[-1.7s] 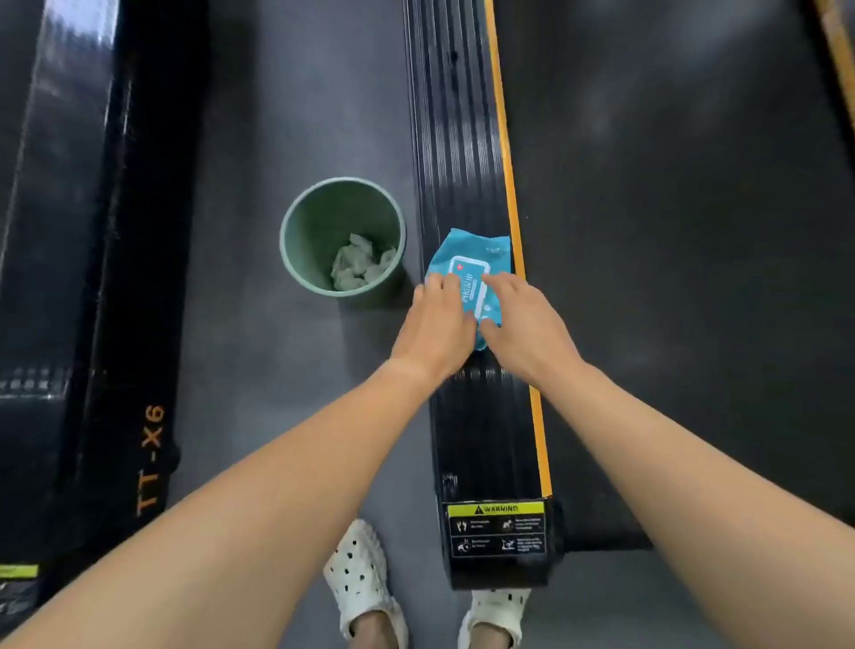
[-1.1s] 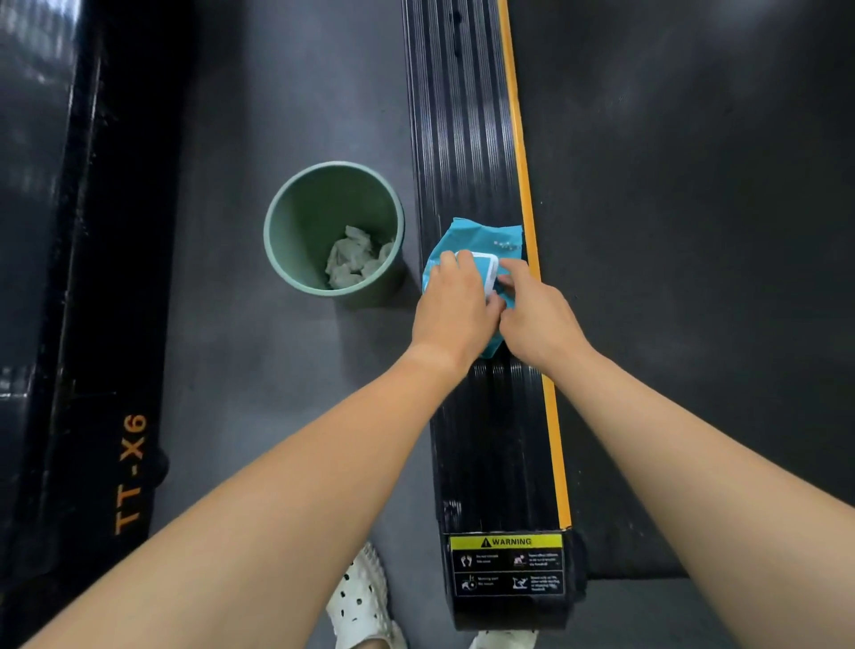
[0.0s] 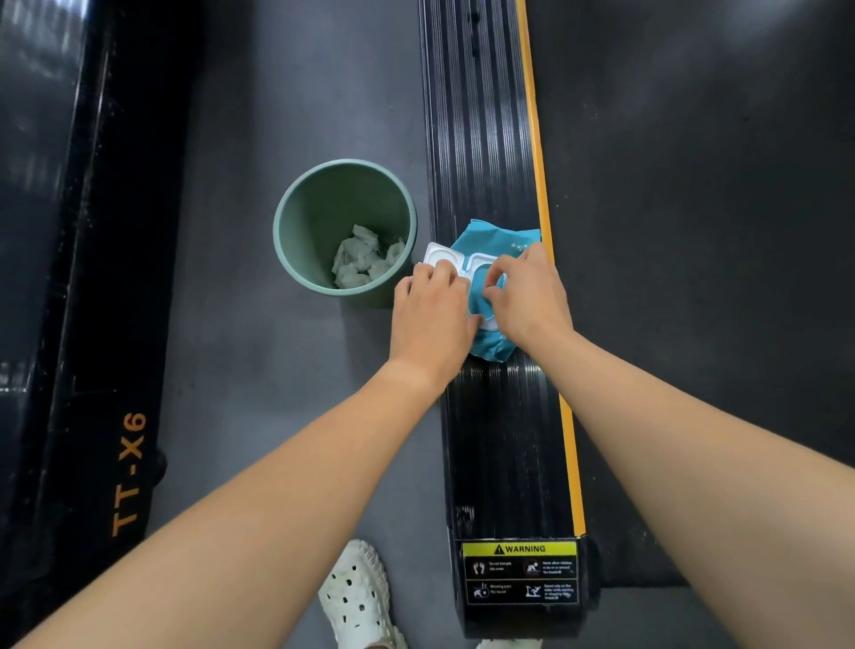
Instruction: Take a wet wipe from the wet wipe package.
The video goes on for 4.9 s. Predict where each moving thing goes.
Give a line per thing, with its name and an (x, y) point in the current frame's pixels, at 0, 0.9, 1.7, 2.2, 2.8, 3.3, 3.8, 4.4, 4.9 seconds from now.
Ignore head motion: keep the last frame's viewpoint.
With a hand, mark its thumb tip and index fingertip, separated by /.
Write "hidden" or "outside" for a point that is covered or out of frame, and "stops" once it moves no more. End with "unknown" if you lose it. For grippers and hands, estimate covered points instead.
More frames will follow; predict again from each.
white wet wipe: hidden hidden hidden (483, 309) (490, 307) (483, 300) (480, 231) (484, 276) (520, 258)
left hand: (479, 308)/(462, 288) (468, 320)/(474, 320) (474, 327)/(476, 325) (482, 323)/(469, 315) (482, 328)/(469, 320) (496, 310)/(472, 305) (475, 245)/(473, 253) (458, 320)/(470, 284) (457, 308)/(444, 265)
right hand: (492, 284)/(492, 285) (489, 296)/(490, 303) (502, 312)/(506, 326) (494, 303)/(485, 322) (517, 305)/(504, 312) (516, 305)/(512, 286) (501, 244)/(499, 252) (507, 291)/(501, 289) (541, 275)/(535, 266)

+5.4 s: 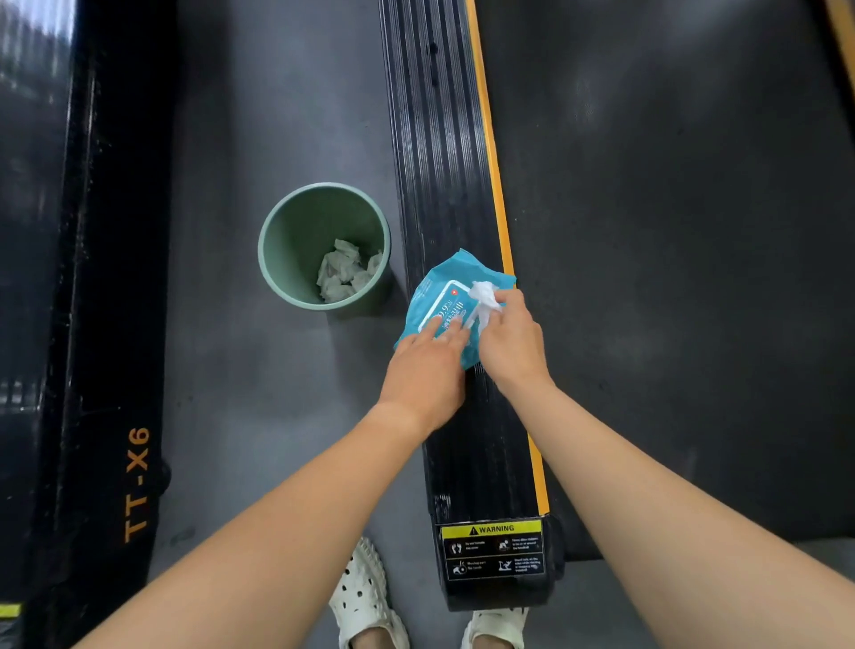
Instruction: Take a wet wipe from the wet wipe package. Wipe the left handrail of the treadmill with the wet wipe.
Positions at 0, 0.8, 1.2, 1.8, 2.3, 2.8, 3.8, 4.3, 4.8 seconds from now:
white wet wipe: (484, 301) (429, 225) hidden hidden hidden hidden hidden hidden hidden
left hand: (451, 367)/(465, 324) (413, 186)/(418, 224) unknown
right hand: (494, 310)/(492, 294) (461, 236)/(431, 223) unknown

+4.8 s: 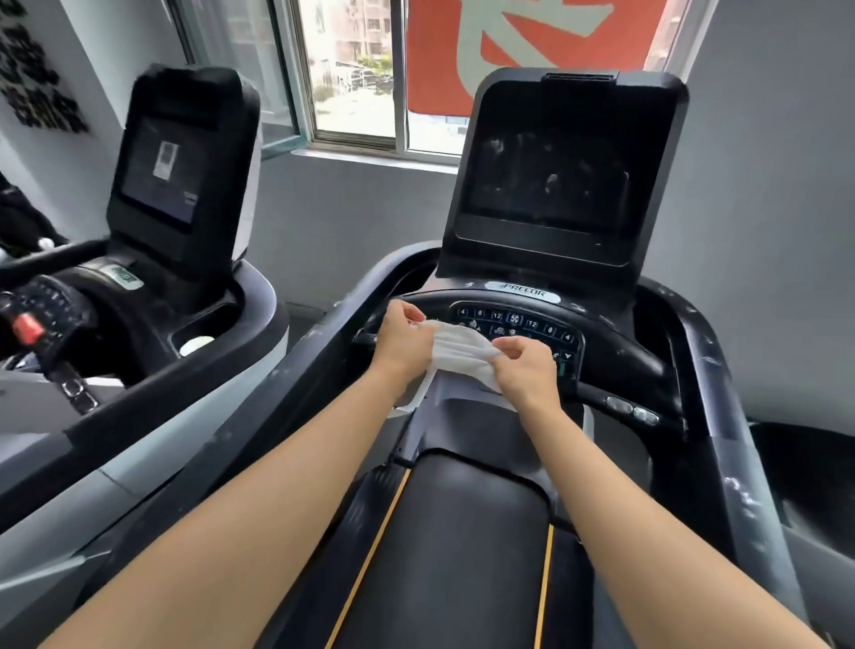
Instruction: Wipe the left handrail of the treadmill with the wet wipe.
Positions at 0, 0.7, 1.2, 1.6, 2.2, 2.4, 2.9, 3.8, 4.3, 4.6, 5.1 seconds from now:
white wet wipe: (462, 352) (434, 279) (415, 284) (398, 301) (266, 399) (224, 460) (115, 514) (109, 545) (108, 542) (101, 563) (111, 570)
left hand: (427, 323)/(421, 320) (426, 269)/(430, 258) (390, 260)/(391, 237) (394, 290)/(381, 281) (230, 390)/(224, 391) (146, 482)/(150, 476) (104, 602)/(74, 608) stops
right hand: (496, 358)/(491, 345) (452, 276)/(444, 274) (418, 283)/(420, 271) (402, 292)/(402, 290) (266, 378)/(266, 378) (223, 438)/(224, 437) (137, 506)/(129, 504) (138, 547)/(94, 562) (135, 551)/(88, 559) (114, 595)/(93, 583) (144, 598)/(122, 590)

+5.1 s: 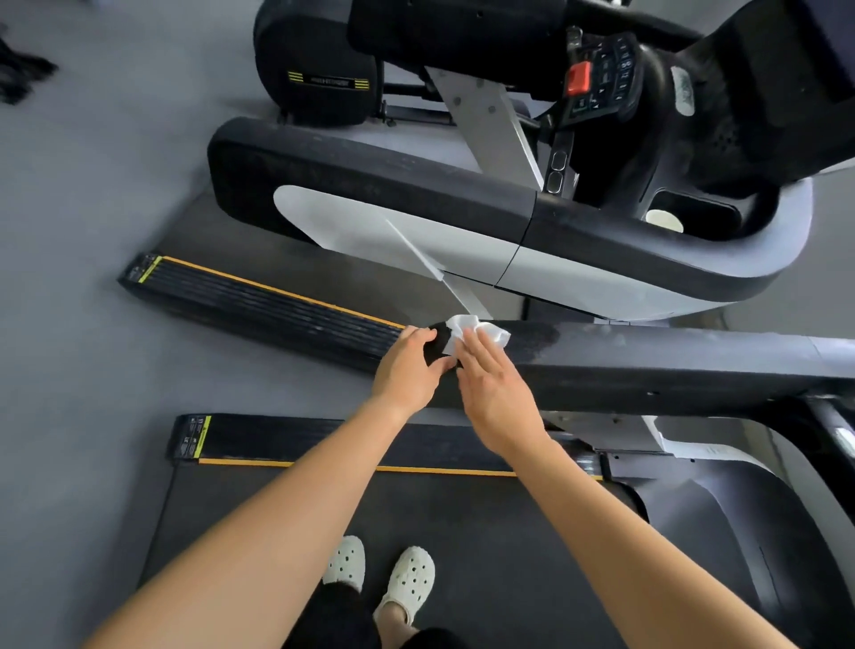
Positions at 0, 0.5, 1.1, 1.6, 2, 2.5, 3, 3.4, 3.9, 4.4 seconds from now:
white wet wipe: (474, 336) (439, 338) (419, 348) (402, 368) (419, 345) (466, 341) (469, 358) (514, 355) (566, 343) (608, 339)
left hand: (454, 357)/(435, 329) (405, 371)/(414, 356) (385, 386)/(401, 367) (380, 393)/(392, 374) (385, 379)/(396, 363) (423, 364)/(424, 334) (434, 370)/(451, 338) (443, 373)/(452, 339) (479, 356)/(492, 331) (509, 349)/(504, 325)
right hand: (468, 379)/(464, 355) (436, 376)/(429, 351) (417, 386)/(415, 363) (399, 411)/(392, 373) (413, 389)/(415, 354) (446, 380)/(456, 343) (448, 398)/(455, 365) (496, 383)/(501, 354) (552, 365)/(549, 342) (588, 349)/(586, 336)

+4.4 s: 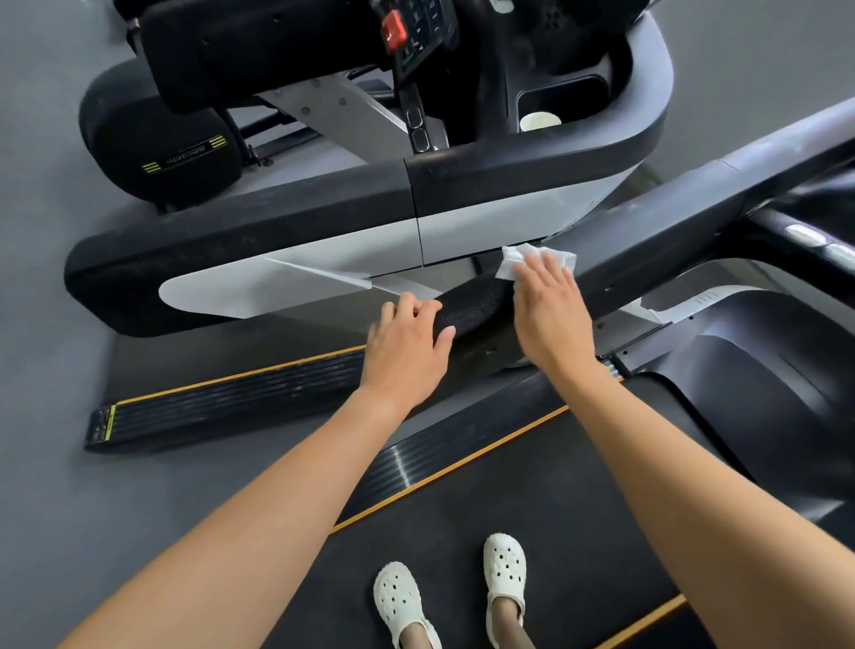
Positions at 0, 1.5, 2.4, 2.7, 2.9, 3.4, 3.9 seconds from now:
white wet wipe: (536, 264) (532, 274) (474, 329) (452, 360) (451, 348) (414, 371) (401, 372)
left hand: (448, 325)/(434, 303) (462, 324)/(438, 305) (401, 366)/(397, 332) (395, 379)/(396, 337) (380, 390)/(383, 349) (364, 403)/(375, 355) (361, 414)/(373, 359)
right hand: (523, 283)/(516, 272) (523, 319)/(504, 281) (481, 348)/(470, 340) (452, 367)/(443, 359) (448, 360)/(445, 352) (407, 376)/(406, 374) (397, 378)/(394, 376)

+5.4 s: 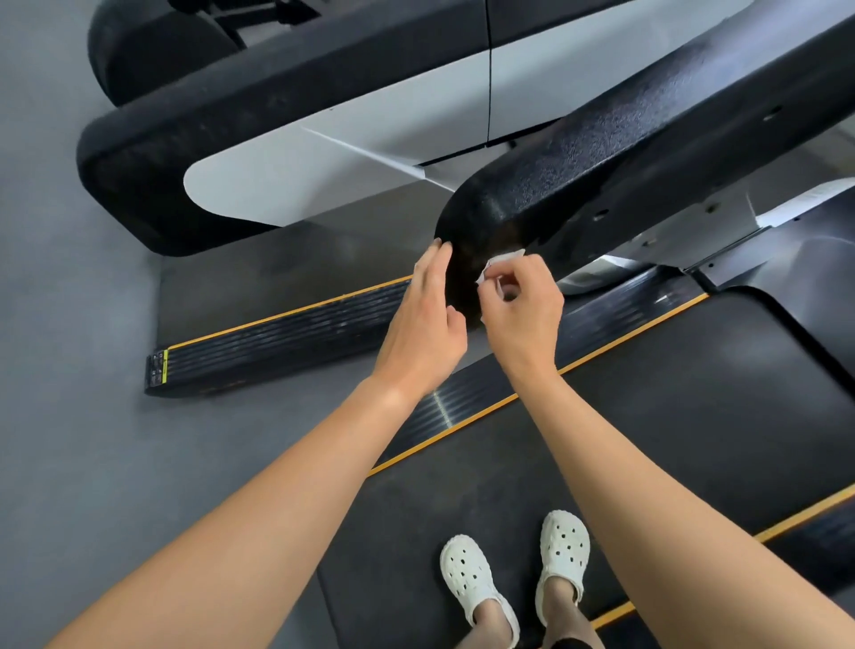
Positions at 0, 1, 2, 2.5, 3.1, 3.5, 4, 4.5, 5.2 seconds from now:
white wet wipe: (501, 270) (529, 244) (509, 281) (501, 298) (554, 228) (579, 219) (531, 291) (514, 309) (581, 210)
left hand: (449, 309)/(446, 240) (469, 288)/(473, 212) (473, 294)/(472, 215) (466, 292)/(470, 218) (490, 267)/(487, 208) (511, 264)/(516, 190) (505, 273)/(515, 191) (485, 272)/(515, 191) (504, 250)/(518, 199)
right hand: (490, 279)/(489, 277) (515, 251)/(518, 249) (521, 264)/(520, 260) (521, 284)/(515, 278) (572, 216)/(582, 204) (582, 211)/(605, 205) (543, 277)/(541, 273) (522, 296)/(525, 292) (598, 192)/(618, 182)

